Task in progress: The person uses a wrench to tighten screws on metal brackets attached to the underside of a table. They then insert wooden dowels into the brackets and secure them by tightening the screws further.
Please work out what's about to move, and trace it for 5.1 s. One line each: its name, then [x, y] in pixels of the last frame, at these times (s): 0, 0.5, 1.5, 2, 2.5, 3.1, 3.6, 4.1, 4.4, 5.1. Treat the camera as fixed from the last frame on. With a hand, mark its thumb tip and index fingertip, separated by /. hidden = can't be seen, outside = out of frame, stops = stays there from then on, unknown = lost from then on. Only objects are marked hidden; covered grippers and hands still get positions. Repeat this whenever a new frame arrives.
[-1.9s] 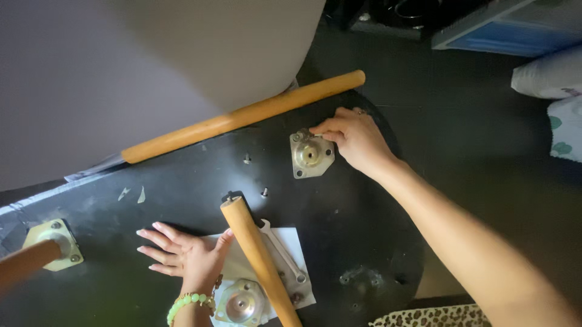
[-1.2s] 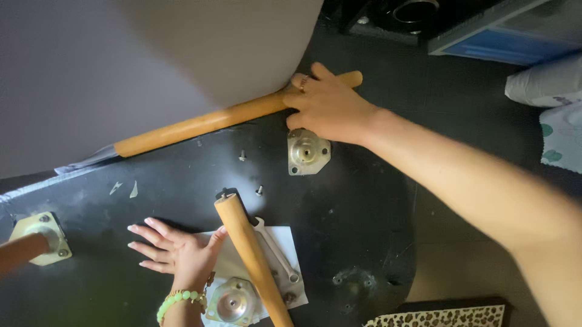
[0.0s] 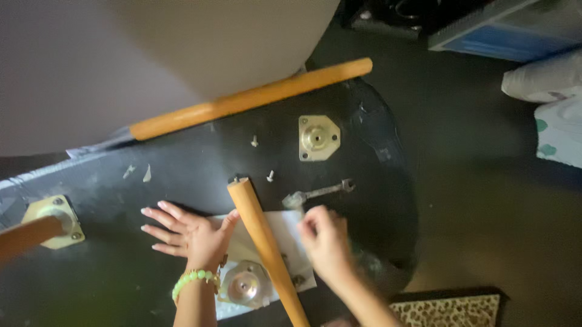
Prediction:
long silver combination wrench: [314, 223] [345, 126] [328, 80] [317, 94] [316, 108] [331, 103] [302, 105] [318, 117] [333, 112] [327, 125]
small hex-head screw: [305, 121] [305, 121] [301, 120] [293, 125] stops
left hand: [240, 213]/[159, 207] [240, 214]/[158, 205] [241, 213]/[162, 204] [239, 209]/[164, 201] stops
right hand: [301, 225]/[308, 224] [341, 124]/[330, 116] [318, 103]/[309, 100] [311, 114]/[311, 112] [305, 132]/[301, 125] [320, 118]/[319, 114] [299, 122]/[300, 117] [305, 130]/[306, 117] [322, 121]/[310, 114] [311, 126]/[311, 120]

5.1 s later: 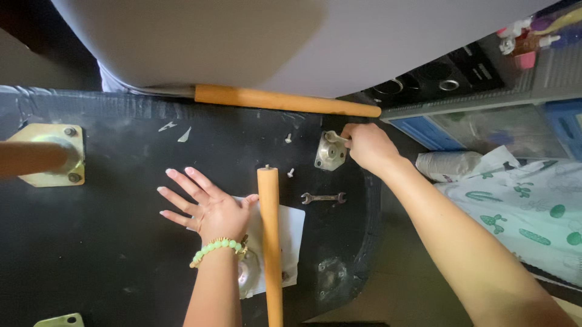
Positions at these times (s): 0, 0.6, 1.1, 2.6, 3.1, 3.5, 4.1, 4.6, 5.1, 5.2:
long silver combination wrench: [359, 147] [361, 127] [364, 130] [357, 123] [338, 129] [348, 140] [360, 132] [355, 124] [360, 136] [362, 139]
right hand: [347, 144]/[344, 140] [345, 131]/[341, 132] [349, 129]/[341, 127] [352, 128]/[352, 130] [340, 149]/[338, 144] [333, 150]/[336, 140] [348, 135]/[342, 132] [340, 134]/[337, 132] [348, 141]/[342, 138] [353, 141]/[347, 137]

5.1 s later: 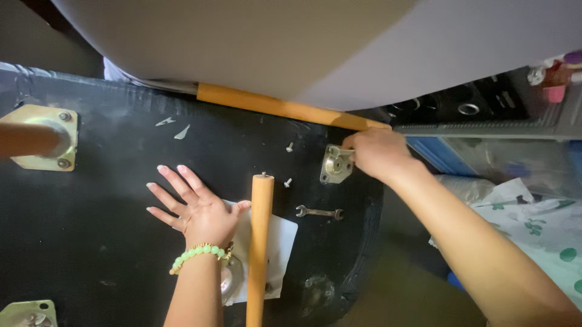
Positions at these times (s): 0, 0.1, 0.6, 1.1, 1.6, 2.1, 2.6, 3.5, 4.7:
long silver combination wrench: [366, 153] [367, 156] [354, 174] [364, 164] [364, 160] [371, 150] [367, 142] [360, 148] [352, 145]
right hand: [353, 156]/[347, 153] [358, 157]/[353, 152] [349, 177]/[346, 158] [352, 164]/[344, 152] [356, 158]/[349, 149] [366, 156]/[357, 150] [349, 145]/[344, 143] [351, 151]/[349, 148] [339, 154]/[337, 153]

